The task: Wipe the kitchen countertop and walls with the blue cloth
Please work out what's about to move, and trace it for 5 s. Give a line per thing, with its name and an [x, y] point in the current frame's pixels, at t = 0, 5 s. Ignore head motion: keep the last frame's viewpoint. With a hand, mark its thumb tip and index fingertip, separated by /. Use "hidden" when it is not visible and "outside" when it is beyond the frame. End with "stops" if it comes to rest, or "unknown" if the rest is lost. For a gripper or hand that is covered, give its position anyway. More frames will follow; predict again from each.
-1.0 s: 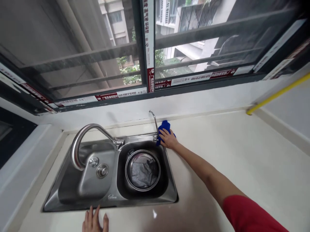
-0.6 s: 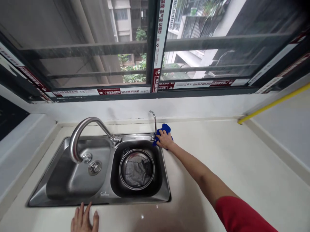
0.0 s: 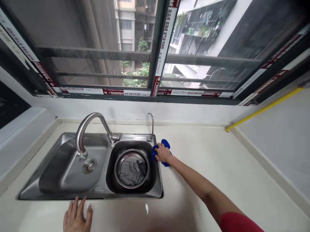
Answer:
blue cloth: [162, 151] [193, 130]
right hand: [155, 156]/[155, 152] [186, 129]/[186, 126]

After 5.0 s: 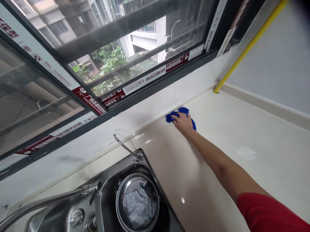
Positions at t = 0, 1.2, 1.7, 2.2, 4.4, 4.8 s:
blue cloth: [181, 117] [164, 140] [183, 184] outside outside outside
right hand: [174, 120]/[172, 116] [156, 151]/[153, 142] [173, 202]/[167, 185] outside/[207, 230] outside [308, 144]/outside

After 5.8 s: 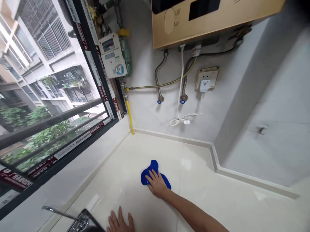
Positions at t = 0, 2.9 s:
blue cloth: [153, 174] [147, 122]

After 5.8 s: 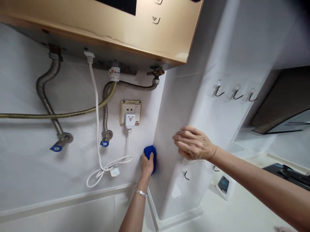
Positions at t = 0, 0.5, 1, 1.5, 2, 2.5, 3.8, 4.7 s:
blue cloth: [151, 157] [160, 134] [163, 141] [145, 144] [128, 164] [79, 187] [90, 131] [89, 128]
left hand: [151, 153]/[146, 152] [162, 136]/[158, 133] [168, 147]/[161, 140] [146, 151]/[148, 149] [125, 171]/[128, 169] [76, 196]/[82, 190] [90, 120]/[84, 123] [93, 125]/[87, 122]
right hand: [179, 145]/[177, 148] [179, 145]/[171, 142] [180, 144]/[175, 145] [181, 143]/[177, 145] stops

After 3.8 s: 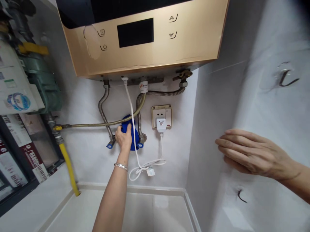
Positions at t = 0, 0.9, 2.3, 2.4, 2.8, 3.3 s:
blue cloth: [130, 133] [129, 130] [141, 124] [141, 124] [143, 124] [142, 131]
left hand: [129, 124]/[125, 127] [131, 128]/[127, 126] [148, 119]/[143, 114] [148, 118]/[142, 114] [147, 117]/[143, 116] [147, 126]/[145, 122]
right hand: [225, 153]/[217, 153] [226, 151]/[219, 153] [229, 151]/[226, 156] stops

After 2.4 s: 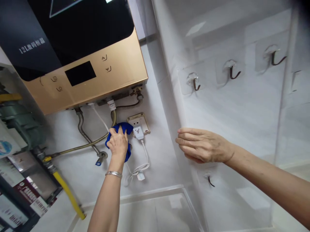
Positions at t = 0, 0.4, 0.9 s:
blue cloth: [121, 138] [124, 137] [125, 144]
left hand: [125, 131]/[121, 128] [125, 130]/[123, 129] [127, 138]/[126, 134]

